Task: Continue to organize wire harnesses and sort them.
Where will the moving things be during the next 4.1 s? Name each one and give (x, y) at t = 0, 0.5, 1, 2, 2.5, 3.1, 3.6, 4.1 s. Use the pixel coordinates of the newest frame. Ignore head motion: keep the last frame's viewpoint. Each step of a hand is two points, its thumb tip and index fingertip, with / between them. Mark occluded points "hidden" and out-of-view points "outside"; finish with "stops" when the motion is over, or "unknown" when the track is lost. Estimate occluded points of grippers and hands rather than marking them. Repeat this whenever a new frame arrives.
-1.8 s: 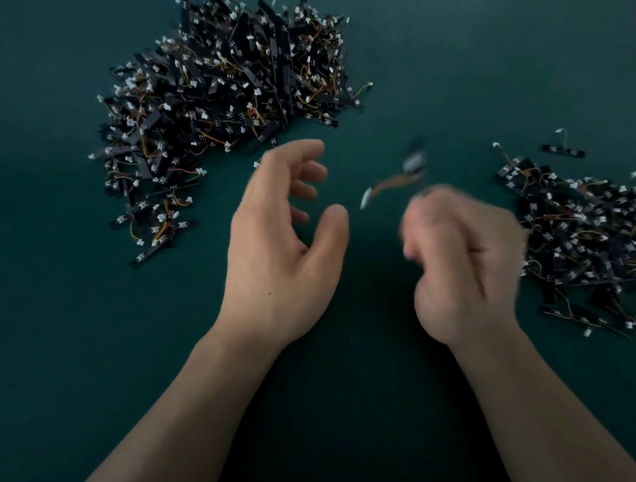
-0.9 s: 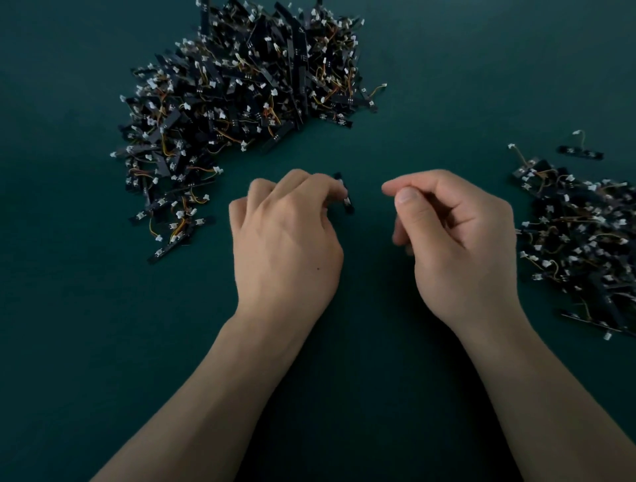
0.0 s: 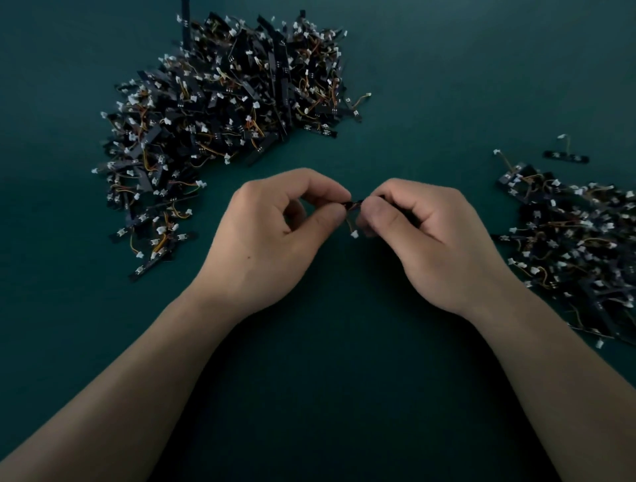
black strip wire harness: (355, 205) (358, 210) (362, 217) (359, 228) (359, 234) hidden hidden hidden
left hand: (336, 211)/(348, 201) (328, 206)/(333, 244) (329, 205)/(330, 243) (337, 219)/(324, 253) (333, 219)/(325, 250) (286, 192)/(284, 149) (316, 209)/(304, 154) (324, 207)/(333, 175)
right hand: (370, 198)/(366, 229) (387, 206)/(367, 245) (386, 211)/(377, 251) (376, 220)/(372, 261) (368, 236)/(405, 277) (349, 227)/(341, 234) (366, 209)/(356, 200) (355, 225)/(353, 217)

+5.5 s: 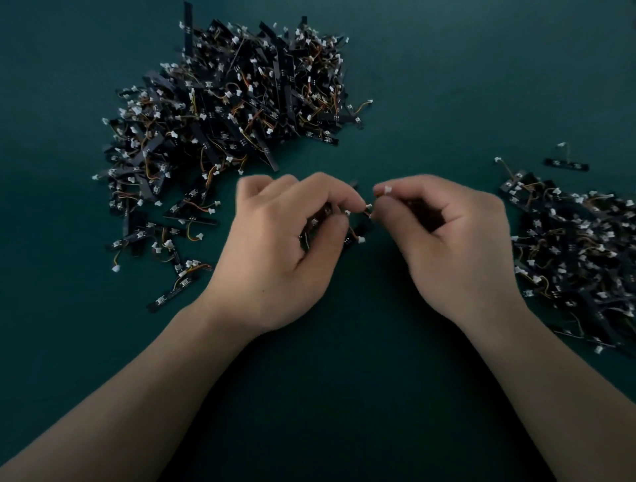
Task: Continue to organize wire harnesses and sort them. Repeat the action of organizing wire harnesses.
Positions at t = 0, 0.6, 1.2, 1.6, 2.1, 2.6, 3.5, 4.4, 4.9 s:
black strip wire harness: (370, 210) (374, 216) (360, 212) (352, 239) (367, 229) (362, 225) (363, 233) (363, 235) hidden
left hand: (333, 211)/(355, 207) (339, 198)/(341, 229) (326, 190)/(329, 212) (310, 187)/(329, 227) (335, 216)/(345, 255) (334, 216)/(337, 251) (336, 222)/(325, 252) (329, 210)/(350, 224) (341, 226)/(342, 219)
right hand: (386, 199)/(375, 188) (370, 225)/(366, 195) (354, 228)/(360, 207) (366, 225)/(374, 264) (384, 231)/(388, 263) (377, 225)/(386, 263) (379, 227)/(389, 266) (370, 236)/(406, 283) (392, 199)/(374, 206)

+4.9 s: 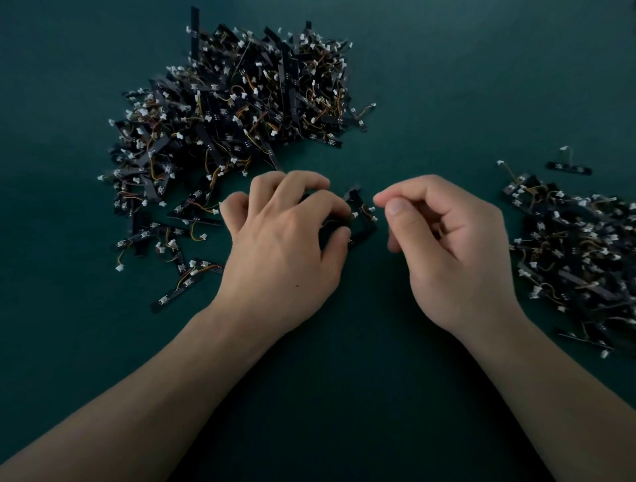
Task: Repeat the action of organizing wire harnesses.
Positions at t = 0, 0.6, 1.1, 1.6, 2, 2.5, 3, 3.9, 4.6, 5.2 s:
black strip wire harness: (336, 225) (363, 217) (388, 201) (374, 219) (375, 220) (368, 221) (366, 223) (364, 244) hidden hidden
black strip wire harness: hidden hidden hidden hidden hidden hidden hidden hidden (363, 237) (383, 203)
left hand: (344, 227)/(345, 220) (370, 221)/(363, 208) (377, 226)/(370, 206) (352, 222)/(364, 226) (352, 214)/(353, 242) (347, 215)/(347, 245) (343, 218)/(341, 246) (341, 216)/(369, 215) (341, 231)/(351, 225) (355, 207)/(363, 215)
right hand: (396, 200)/(378, 207) (388, 206)/(367, 242) (411, 183)/(396, 227) (393, 202)/(385, 238) (395, 210)/(388, 252) (386, 215)/(392, 258) (384, 217)/(389, 261) (369, 248)/(416, 284) (414, 190)/(394, 207) (380, 210)/(385, 234)

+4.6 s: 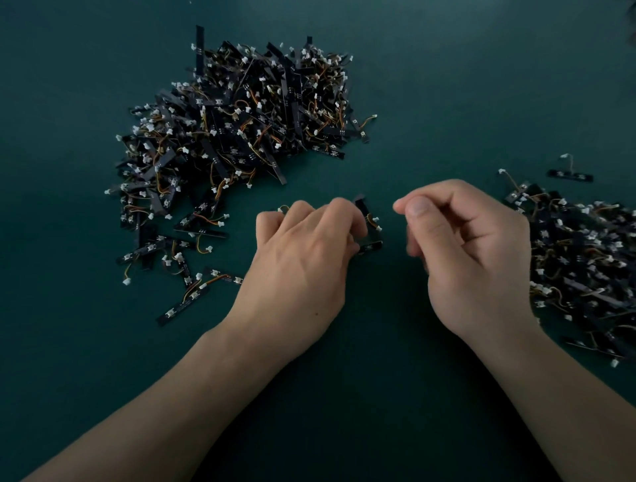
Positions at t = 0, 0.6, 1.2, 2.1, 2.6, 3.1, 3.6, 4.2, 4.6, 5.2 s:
black strip wire harness: (368, 247) (388, 214) (370, 229) (401, 207) hidden hidden hidden hidden hidden hidden
black strip wire harness: (365, 212) (365, 212) (365, 212) (365, 212) (379, 217) (374, 228) (382, 236) (369, 220) (377, 248) (370, 251)
left hand: (346, 241)/(355, 236) (360, 219)/(368, 226) (349, 219)/(347, 244) (341, 210)/(355, 196) (330, 209)/(349, 211) (364, 227)/(367, 212) (363, 217)/(357, 205) (336, 204)/(341, 236) (349, 233)/(318, 265) (344, 232)/(315, 261)
right hand: (418, 201)/(398, 218) (384, 221)/(390, 245) (381, 224)/(387, 253) (411, 228)/(410, 279) (390, 228)/(376, 210) (380, 224)/(386, 215) (390, 223)/(377, 247) (389, 218)/(387, 260) (392, 238)/(408, 275) (385, 240)/(393, 279)

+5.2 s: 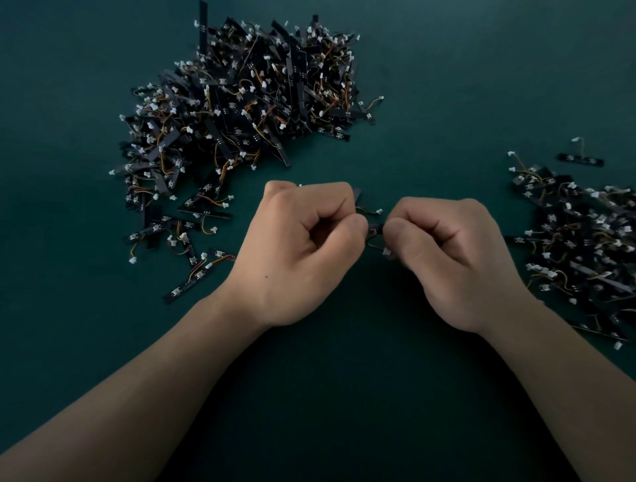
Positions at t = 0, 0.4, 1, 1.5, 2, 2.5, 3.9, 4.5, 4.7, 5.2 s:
black strip wire harness: (376, 231) (380, 228) (433, 166) (457, 176) (481, 186) stops
black strip wire harness: hidden hidden hidden (365, 221) (376, 208) (378, 208) (378, 228) (372, 233) (369, 233) (577, 98)
left hand: (349, 212)/(319, 241) (352, 212)/(328, 242) (350, 200)/(352, 211) (349, 209)/(354, 213) (339, 189)/(365, 198) (334, 201)/(345, 238) (350, 216)/(349, 238) (348, 216)/(348, 238) (347, 211)/(346, 237) (321, 219)/(334, 218)
right hand: (390, 220)/(397, 260) (393, 224)/(432, 262) (437, 194)/(435, 250) (413, 191)/(402, 173) (397, 201)/(401, 240) (407, 189)/(395, 230) (390, 222)/(405, 254) (384, 232)/(401, 263) (379, 234)/(391, 269) (438, 179)/(420, 161)

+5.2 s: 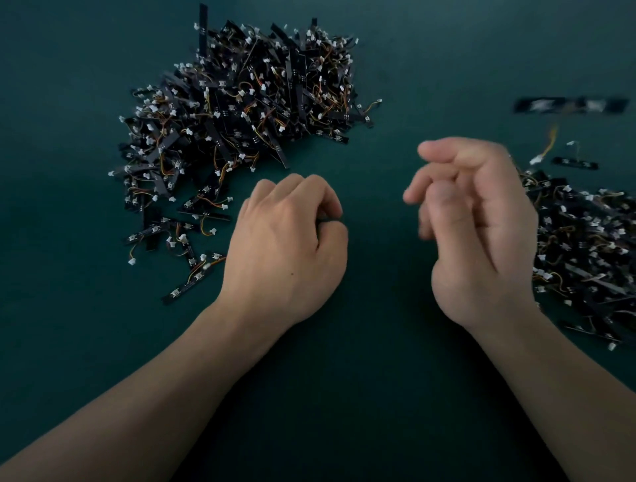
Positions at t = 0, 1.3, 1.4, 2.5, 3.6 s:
black strip wire harness: hidden (355, 223) (355, 219) (371, 209) (374, 226)
left hand: (320, 221)/(333, 220) (341, 185)/(353, 176) (332, 180)/(346, 171) (343, 193)/(344, 226) (343, 214)/(348, 241)
right hand: (435, 182)/(417, 165) (371, 217)/(371, 224) (377, 213)/(377, 217) (383, 203)/(388, 250) (385, 226)/(410, 269)

